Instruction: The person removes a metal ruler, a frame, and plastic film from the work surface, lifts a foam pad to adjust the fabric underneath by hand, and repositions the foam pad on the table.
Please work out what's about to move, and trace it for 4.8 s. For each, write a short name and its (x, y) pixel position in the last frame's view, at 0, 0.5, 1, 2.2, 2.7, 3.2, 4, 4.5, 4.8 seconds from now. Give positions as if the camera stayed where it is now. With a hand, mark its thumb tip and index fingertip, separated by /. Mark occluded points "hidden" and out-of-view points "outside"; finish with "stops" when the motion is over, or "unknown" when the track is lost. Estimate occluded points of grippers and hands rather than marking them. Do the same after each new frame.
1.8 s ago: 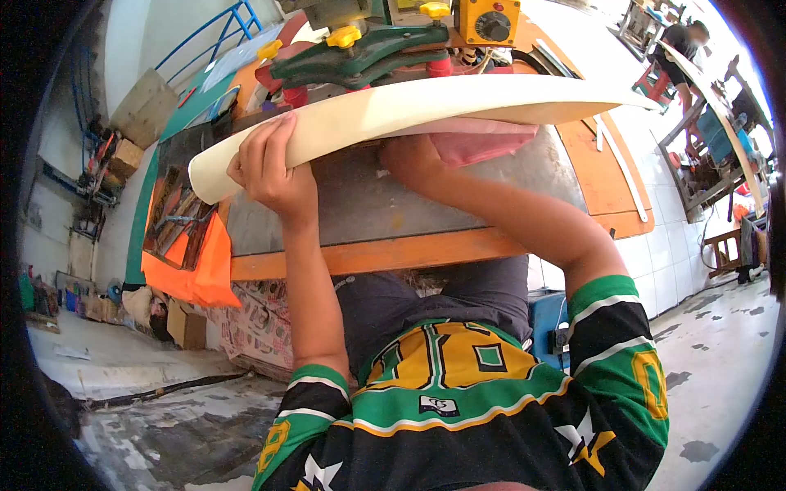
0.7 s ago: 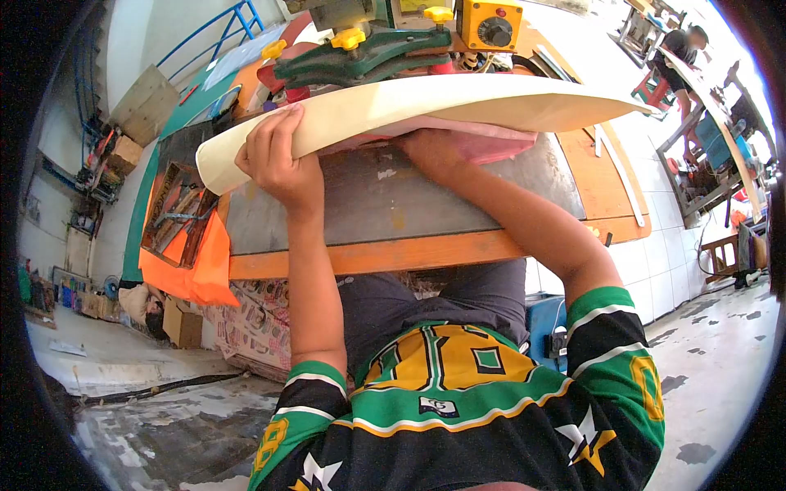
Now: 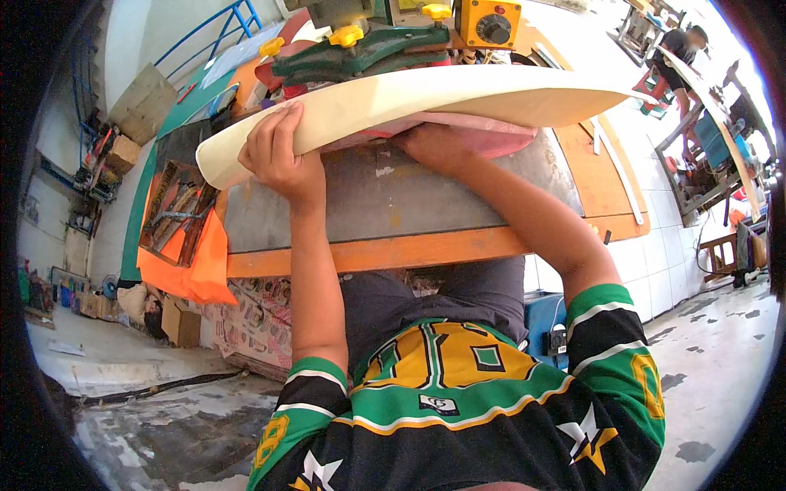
cream foam sheet: (411, 92) (415, 95) (419, 100) (419, 100) (405, 106) (401, 108) (408, 110) (399, 115) (402, 118)
pink translucent sheet: (473, 133) (477, 133) (480, 137) (480, 136) (478, 138) (479, 140) (477, 143) (465, 153) (465, 153)
right hand: (411, 144)/(403, 135) (408, 137)/(401, 124) (400, 135)/(392, 115) (405, 134)/(397, 118) (399, 134)/(388, 114) (395, 142)/(397, 121) (395, 144)/(395, 137) (371, 185)/(375, 178) (362, 188)/(368, 183)

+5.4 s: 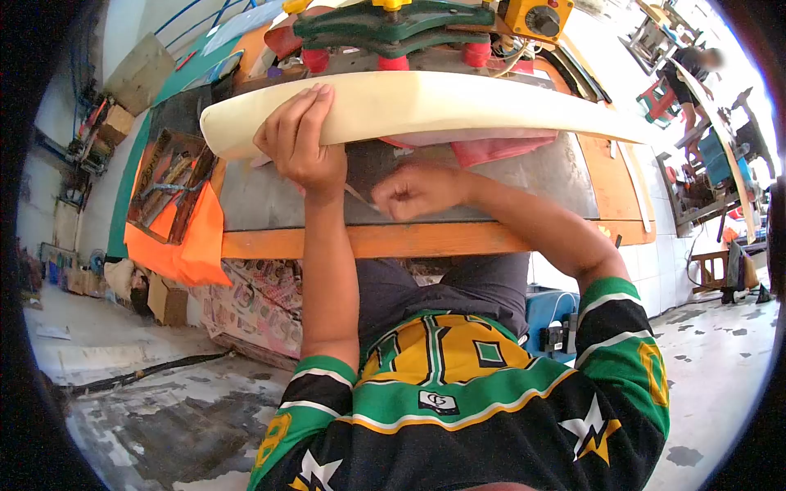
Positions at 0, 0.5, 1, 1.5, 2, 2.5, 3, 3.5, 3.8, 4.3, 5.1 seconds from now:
cream foam sheet: (418, 102) (427, 86) (422, 83) (426, 83) (426, 80) (424, 86) (436, 126) (434, 176) (428, 180) (420, 184) (426, 151)
pink translucent sheet: (479, 144) (509, 126) (511, 120) (517, 121) (479, 126) (479, 126) (479, 126) hidden hidden hidden hidden
thin red strip with clear tape: (362, 199) (400, 197) (400, 197) (400, 197) (400, 197) (362, 201) (454, 319) (630, 99) (592, 41) (569, 70) (569, 70)
left hand: (331, 101)/(330, 87) (323, 81)/(323, 68) (318, 84)/(321, 67) (309, 93)/(315, 71) (315, 84)/(320, 67) (314, 89)/(323, 73) (323, 119)/(323, 104) (326, 223)/(337, 207) (334, 246)/(347, 231) (333, 262)/(349, 238) (299, 190)/(314, 161)
right hand: (391, 211)/(397, 205) (427, 145)/(421, 138) (448, 119)/(441, 106) (448, 126)/(449, 118) (496, 173)/(488, 173) (382, 220)/(389, 201) (493, 316)/(469, 305) (646, 128)/(646, 141) (603, 63)/(606, 60) (516, 167)/(509, 138) (455, 353)/(419, 326)

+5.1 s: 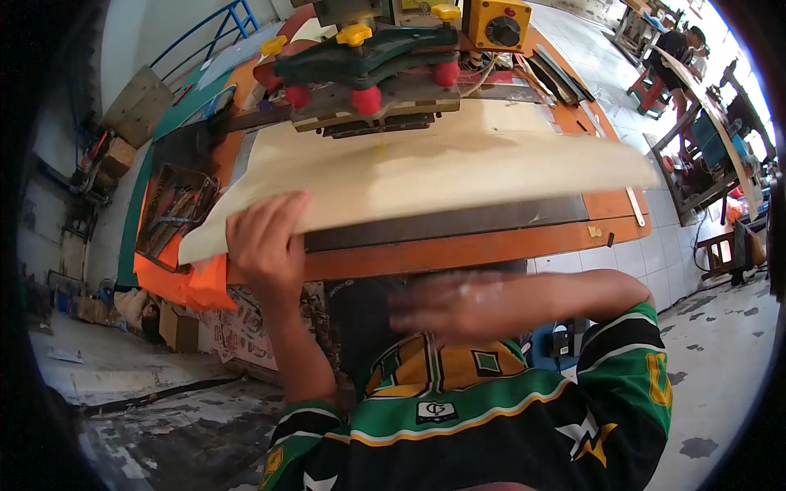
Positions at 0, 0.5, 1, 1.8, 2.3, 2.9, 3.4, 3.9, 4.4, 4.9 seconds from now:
cream foam sheet: (399, 174) (404, 116) (398, 100) (407, 99) (402, 97) (408, 103) (412, 103) (415, 106) (418, 184) (409, 195)
pink translucent sheet: hidden (437, 143) (427, 121) (433, 133) (431, 125) (434, 123) (438, 124) (443, 132) hidden hidden
left hand: (288, 219)/(298, 193) (280, 153)/(290, 126) (273, 149)/(285, 124) (272, 154)/(285, 124) (270, 157)/(282, 128) (274, 157)/(286, 128) (277, 157)/(285, 134) (276, 164)/(286, 135) (293, 219)/(302, 196) (311, 265)/(324, 242)
right hand: (442, 362)/(406, 337) (443, 188)/(442, 153) (478, 128)/(482, 117) (452, 134)/(445, 113) (487, 138)/(474, 122) (511, 135)/(506, 118) (504, 132)/(496, 109) (559, 114)/(560, 107) (602, 76)/(604, 62) (587, 148)/(580, 155)

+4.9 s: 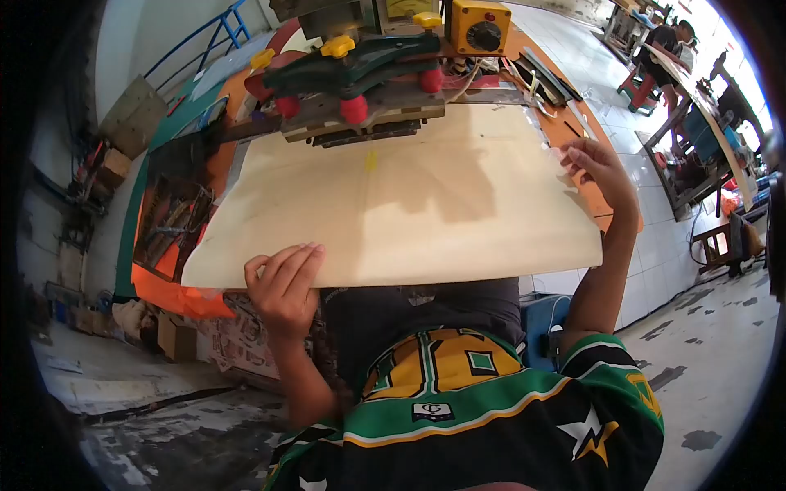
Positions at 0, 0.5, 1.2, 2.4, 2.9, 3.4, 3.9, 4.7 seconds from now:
cream foam sheet: (395, 200) (397, 199) (400, 178) (400, 208) (400, 209) (397, 209) (393, 210) (403, 181)
left hand: (303, 271)/(314, 248) (299, 260)/(311, 240) (277, 227)/(287, 201) (257, 283)/(209, 298) (219, 296)/(205, 297) (225, 300)/(215, 302) (230, 302)/(223, 302) (252, 279)/(252, 243)
right hand: (572, 148)/(566, 154) (583, 183)/(575, 191) (452, 241)/(422, 239) (558, 223)/(571, 199) (581, 221)/(585, 203) (579, 190)/(581, 203) (561, 190)/(576, 184) (657, 177)/(643, 131)

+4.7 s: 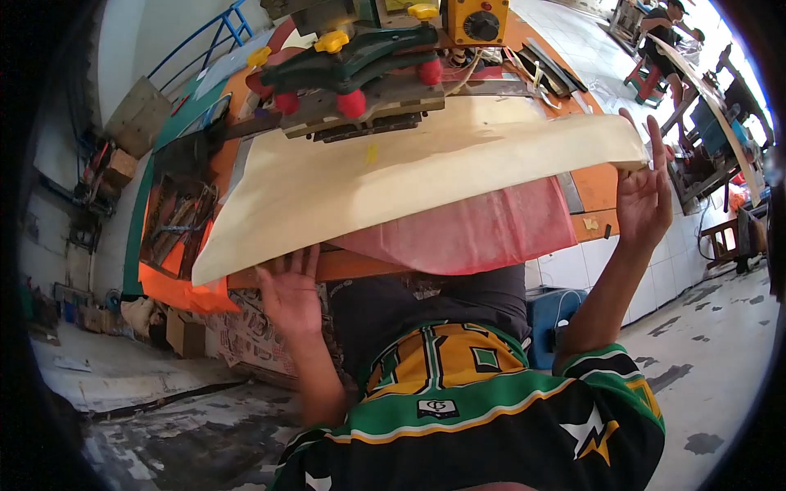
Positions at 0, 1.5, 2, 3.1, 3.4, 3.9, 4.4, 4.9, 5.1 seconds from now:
cream foam sheet: (399, 176) (399, 206) stops
left hand: (253, 275)/(254, 240) (238, 290)/(242, 280) stops
right hand: (664, 169)/(649, 122) (565, 180)/(573, 190) (567, 180)/(571, 187) (565, 184)/(572, 192) (565, 185)/(573, 196) stops

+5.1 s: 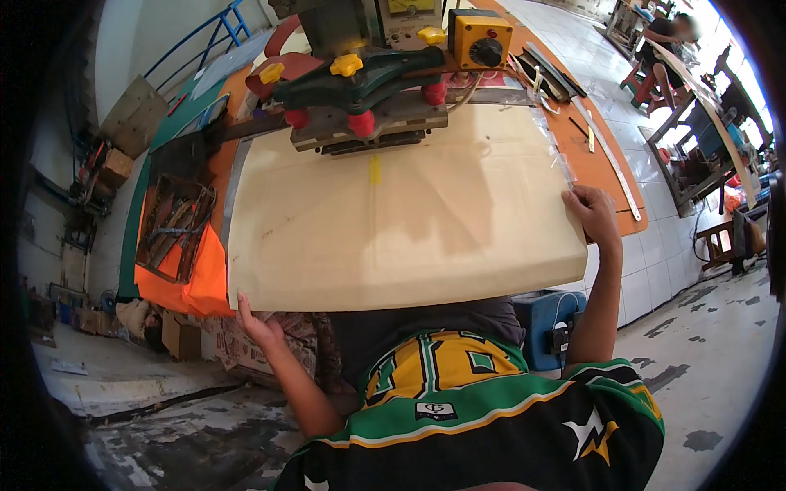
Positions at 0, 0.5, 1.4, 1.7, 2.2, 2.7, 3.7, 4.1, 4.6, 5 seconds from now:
left hand: (239, 296)/(241, 281) (236, 297)/(243, 284) (239, 302)/(243, 291) (238, 304)/(241, 295) (221, 312)/(238, 317) (265, 270)/(258, 255) (231, 296)/(242, 285) (214, 306)/(225, 293) (209, 325)/(221, 319) (207, 313)/(221, 309)
right hand: (567, 194)/(574, 204) (568, 192)/(577, 204) (572, 191)/(571, 180) (572, 190)/(571, 179) (574, 190)/(572, 184) (576, 189)/(574, 185) (570, 190)/(568, 180) stops

